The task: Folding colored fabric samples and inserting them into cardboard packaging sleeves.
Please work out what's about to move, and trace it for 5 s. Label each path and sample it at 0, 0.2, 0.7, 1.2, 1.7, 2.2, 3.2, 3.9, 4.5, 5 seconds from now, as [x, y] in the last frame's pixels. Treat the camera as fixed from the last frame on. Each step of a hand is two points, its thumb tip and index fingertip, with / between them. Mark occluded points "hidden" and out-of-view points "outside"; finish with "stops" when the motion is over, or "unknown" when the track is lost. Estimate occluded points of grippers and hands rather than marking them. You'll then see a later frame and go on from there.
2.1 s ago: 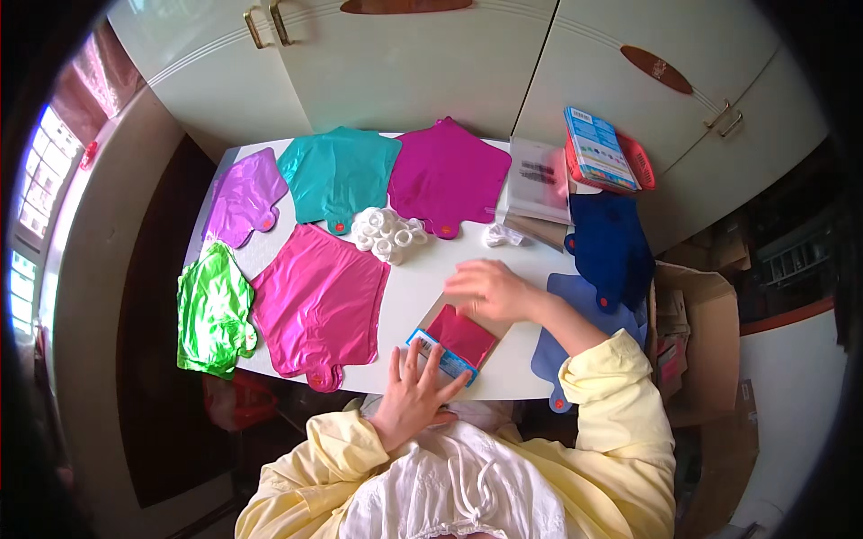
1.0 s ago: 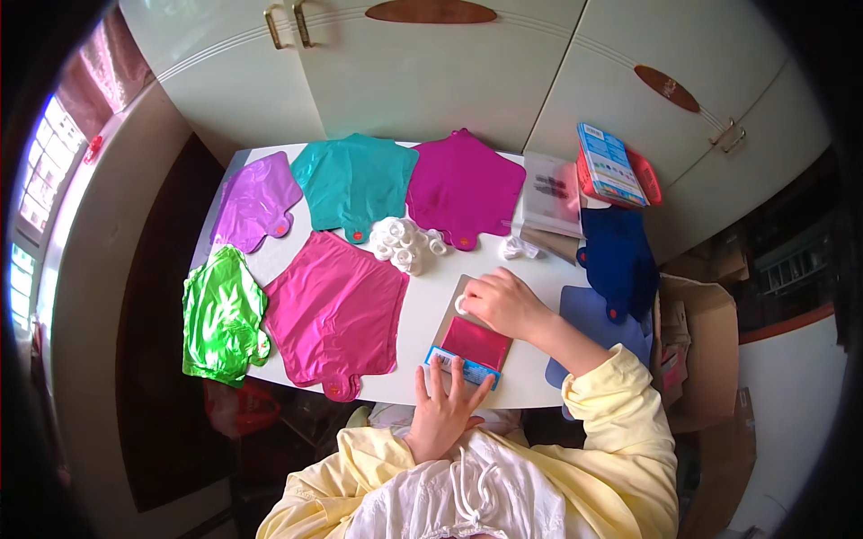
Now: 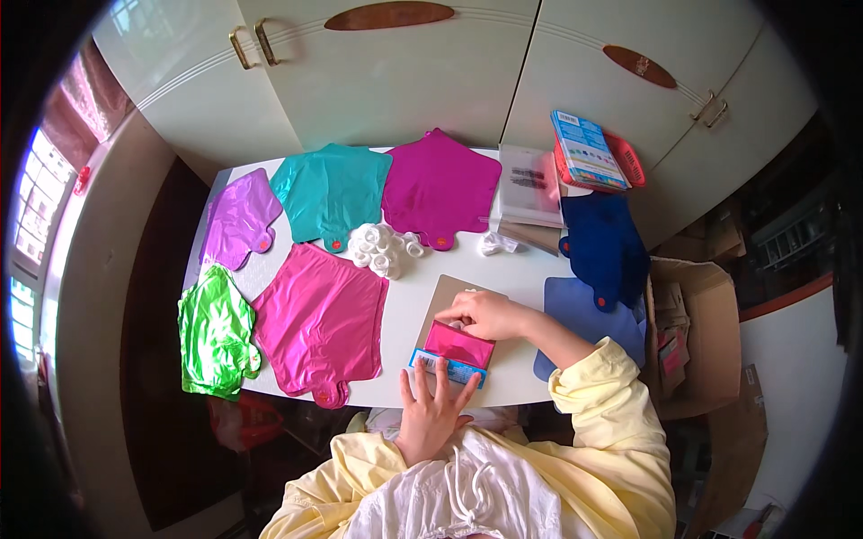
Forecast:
clear plastic bag with printed warning: [529, 185] [529, 185] [529, 185] [529, 185] [529, 185] [529, 185] [529, 185] [525, 182] [529, 187] [529, 221]
left hand: [470, 420]/[480, 373] [470, 419]/[480, 373] [470, 419]/[479, 373] [469, 419]/[479, 373] [467, 406]/[479, 372] [459, 387]/[478, 371] [462, 383]/[475, 367] [457, 381]/[470, 365] [458, 381]/[472, 362] [448, 382]/[464, 362]
right hand: [461, 326]/[449, 321] [457, 327]/[453, 321] [453, 334]/[455, 331] [456, 346]/[452, 326] [439, 316]/[432, 299] [440, 312]/[427, 297] [496, 214]/[492, 209] [526, 214]/[525, 205] [532, 211]/[533, 208] [522, 261]/[529, 255]

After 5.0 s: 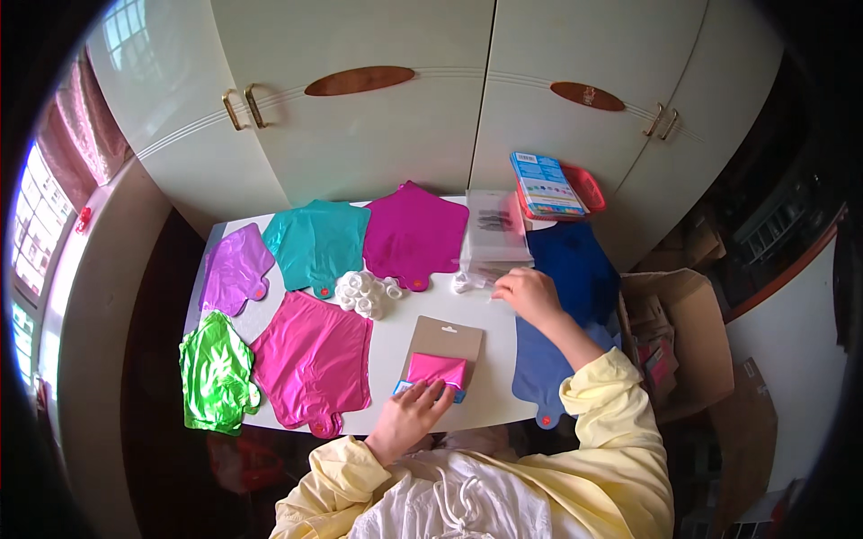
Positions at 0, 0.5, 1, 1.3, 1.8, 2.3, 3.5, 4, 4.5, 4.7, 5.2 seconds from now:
brown cardboard backing card with blue flap: [441, 357] [425, 354] [440, 373] [444, 376] [440, 372] [451, 355] [448, 343] [442, 342] [438, 337] [436, 336] [428, 338]
folded pink foil balloon: [437, 369] [418, 366] [438, 384] [444, 387] [440, 382] [442, 364] [448, 357] [443, 360] [441, 357] [440, 357] [433, 358]
clear plastic bag with printed warning: [495, 256] [490, 323] [483, 319] [477, 321] [466, 329] [461, 332] [448, 327] [443, 325] [437, 326] [433, 325] [426, 331]
left hand: [434, 409]/[447, 388] [414, 400]/[424, 382] [431, 423]/[446, 407] [434, 423]/[451, 411] [433, 420]/[449, 407] [444, 402]/[462, 388] [444, 403]/[457, 383] [408, 385]/[414, 383] [407, 383]/[410, 389] [404, 383]/[408, 393] [416, 389]/[410, 381]
right hand: [493, 294]/[500, 288] [481, 335]/[483, 330] [469, 337]/[468, 334] [464, 347]/[462, 345] [456, 360]/[454, 359] [461, 357]/[460, 357] [472, 389]/[461, 380] [474, 387]/[460, 384] [473, 383]/[462, 378] stops

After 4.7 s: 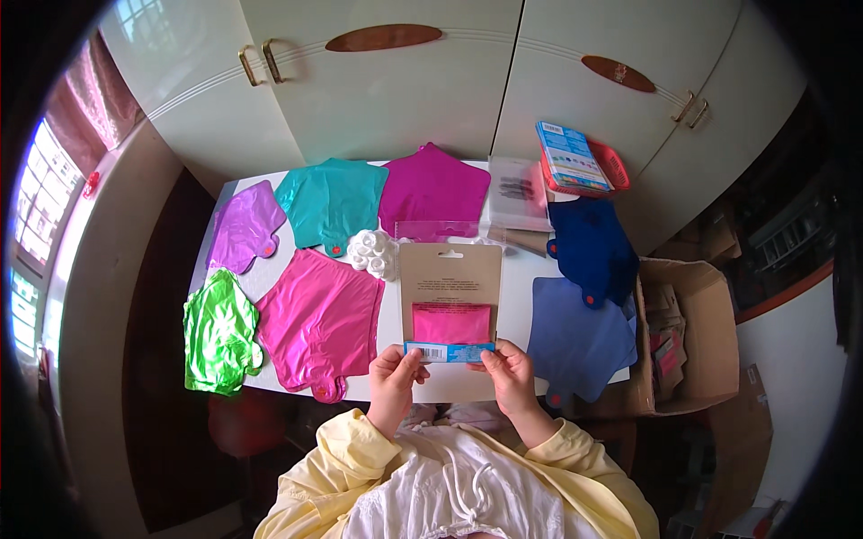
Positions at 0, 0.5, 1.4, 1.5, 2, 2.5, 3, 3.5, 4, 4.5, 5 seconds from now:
brown cardboard backing card with blue flap: [449, 302] [441, 303] [438, 298] [445, 297] [452, 322] [451, 353] [455, 360] [451, 349] [449, 346] [443, 321] [448, 323]
folded pink foil balloon: [452, 323] [444, 325] [442, 319] [446, 319] [440, 345] [435, 372] [438, 378] [442, 369] [440, 365] [441, 330] [439, 332]
clear plastic bag with printed warning: [449, 288] [441, 294] [438, 295] [445, 296] [449, 327] [448, 357] [452, 364] [447, 355] [444, 354] [441, 326] [445, 328]
left hand: [413, 349]/[416, 360] [425, 356]/[419, 347] [423, 356]/[419, 354] [425, 357]/[419, 352] [421, 369]/[422, 366] [412, 389]/[410, 391] [415, 396]/[413, 391] [420, 396]/[419, 385] [411, 392]/[415, 385] [416, 374]/[430, 357] [413, 370]/[432, 353]
right hand: [484, 351]/[475, 347] [479, 350]/[472, 351] [474, 347]/[471, 353] [472, 349]/[471, 352] [488, 350]/[493, 348] [501, 331]/[496, 328] [512, 341]/[496, 330] [487, 326]/[486, 320] [484, 316]/[482, 311] [463, 296]/[455, 283] [473, 335]/[455, 328]

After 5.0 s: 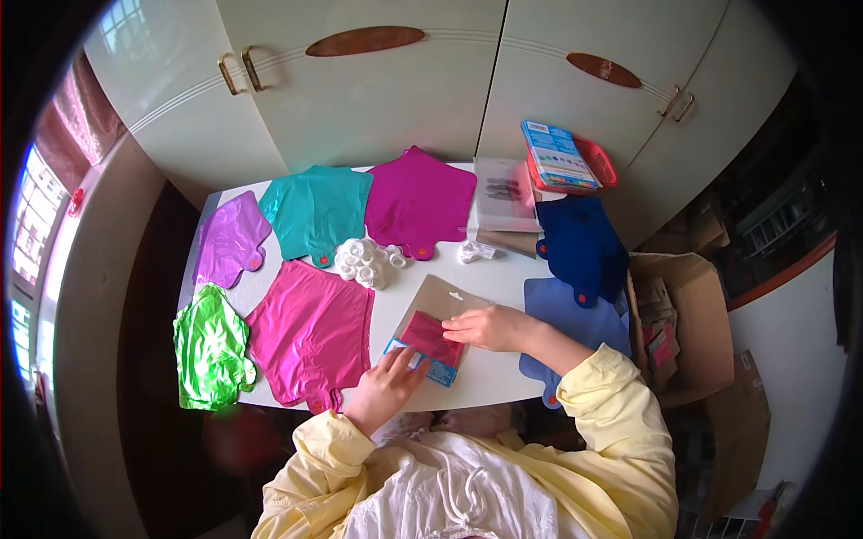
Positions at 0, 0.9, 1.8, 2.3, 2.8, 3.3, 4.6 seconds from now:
thin translucent straw: hidden hidden [449, 412] [452, 417] [478, 381] [470, 331] [464, 325]
left hand: [408, 378]/[426, 361] [436, 378]/[439, 360] [426, 375]/[428, 368] [426, 375]/[428, 368] [426, 380]/[427, 369] [424, 382]/[427, 373] [470, 396]/[469, 388]
right hand: [465, 339]/[447, 334] [468, 232]/[470, 231] [454, 450]/[453, 438] [454, 452]/[457, 443] [464, 416]/[467, 406] [473, 382]/[471, 366] [480, 374]/[474, 368]

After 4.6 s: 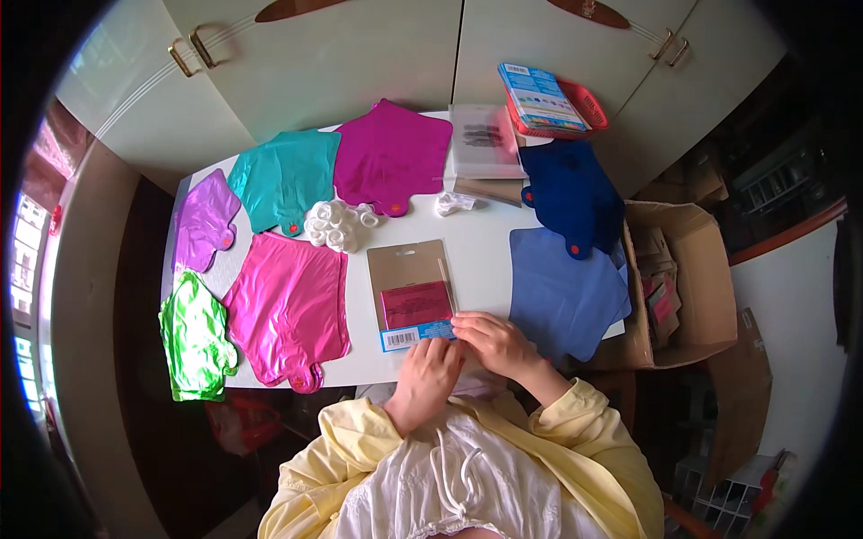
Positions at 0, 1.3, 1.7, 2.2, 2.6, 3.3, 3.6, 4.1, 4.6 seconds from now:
brown cardboard backing card with blue flap: [411, 294] [410, 294] [407, 298] [408, 307] [408, 308] [405, 307] [403, 303] [417, 294] [450, 292]
folded pink foil balloon: [415, 305] [414, 305] [413, 307] [415, 319] [414, 319] [412, 319] [409, 318] [426, 319] [455, 313]
clear plastic bag with printed warning: [413, 299] [411, 300] [409, 303] [410, 313] [410, 313] [407, 311] [403, 306] [418, 297] [450, 295]
left hand: [458, 362]/[456, 353] [458, 352]/[454, 347] [436, 366]/[439, 361] [386, 390]/[383, 369] [386, 369]/[384, 368] [384, 359]/[373, 347] [394, 354]/[372, 345] [409, 352]/[390, 335] [431, 347]/[417, 329]
right hand: [467, 337]/[460, 331] [472, 337]/[460, 329] [469, 357]/[457, 333] [464, 375]/[456, 345] [460, 362]/[459, 347] [450, 345]/[457, 316] [449, 341]/[458, 310] [466, 345]/[462, 344] [507, 338]/[490, 339]

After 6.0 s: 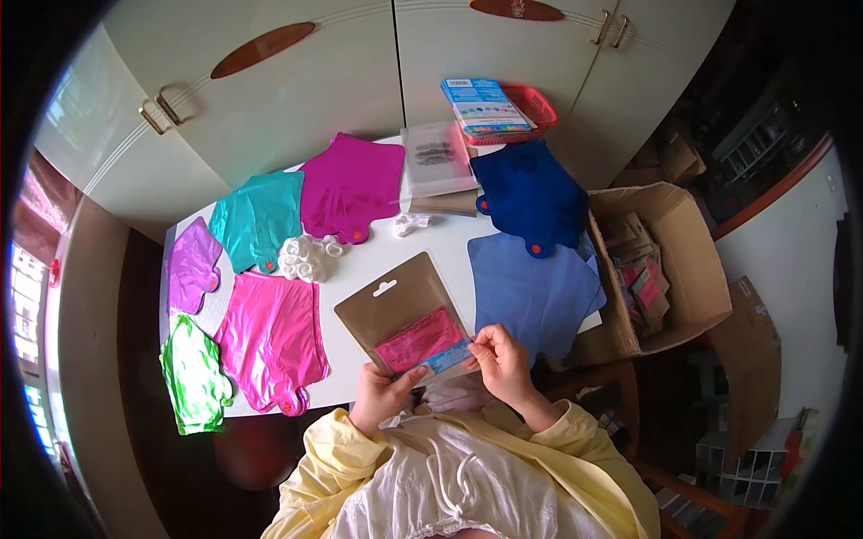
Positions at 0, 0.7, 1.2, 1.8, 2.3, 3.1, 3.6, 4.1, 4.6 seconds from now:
brown cardboard backing card with blue flap: [406, 319] [405, 320] [417, 323] [663, 262] hidden hidden hidden hidden hidden
folded pink foil balloon: [419, 341] [418, 342] [429, 347] [664, 260] hidden hidden hidden hidden hidden
clear plastic bag with printed warning: [407, 322] [406, 323] [417, 324] [663, 262] hidden hidden hidden hidden hidden
pink star-shaped foil balloon: [270, 340] [270, 340] [270, 340] [270, 340] [270, 340] [270, 340] [270, 338] [279, 333] [284, 296]
left hand: [422, 368]/[424, 357] [422, 372]/[423, 359] [430, 377]/[432, 362] [409, 356]/[422, 339] [379, 403]/[378, 398] [286, 429]/[286, 431] [265, 432]/[270, 436] [247, 397]/[240, 389] [277, 387]/[261, 365]
right hand: [469, 344]/[476, 343] [462, 348]/[464, 343] [472, 362]/[470, 364] [662, 301]/[647, 291] [533, 308]/[518, 297] [280, 404]/[266, 387] [268, 397]/[268, 393] [272, 367]/[274, 366] [286, 279]/[272, 271]

